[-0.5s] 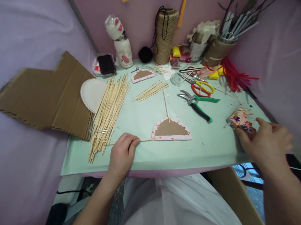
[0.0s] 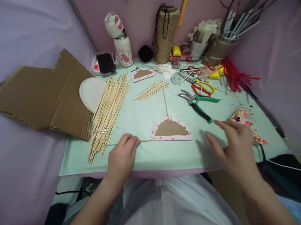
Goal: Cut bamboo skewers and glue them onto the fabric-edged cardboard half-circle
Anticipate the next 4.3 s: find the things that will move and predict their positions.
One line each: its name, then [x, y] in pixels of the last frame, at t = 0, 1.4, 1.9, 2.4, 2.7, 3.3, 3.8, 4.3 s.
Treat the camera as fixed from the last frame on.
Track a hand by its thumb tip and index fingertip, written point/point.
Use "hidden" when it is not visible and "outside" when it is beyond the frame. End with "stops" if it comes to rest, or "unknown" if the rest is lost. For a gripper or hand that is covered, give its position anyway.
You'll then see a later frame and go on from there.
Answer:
right hand: [207, 134]/[215, 121] [166, 150]/[160, 140] stops

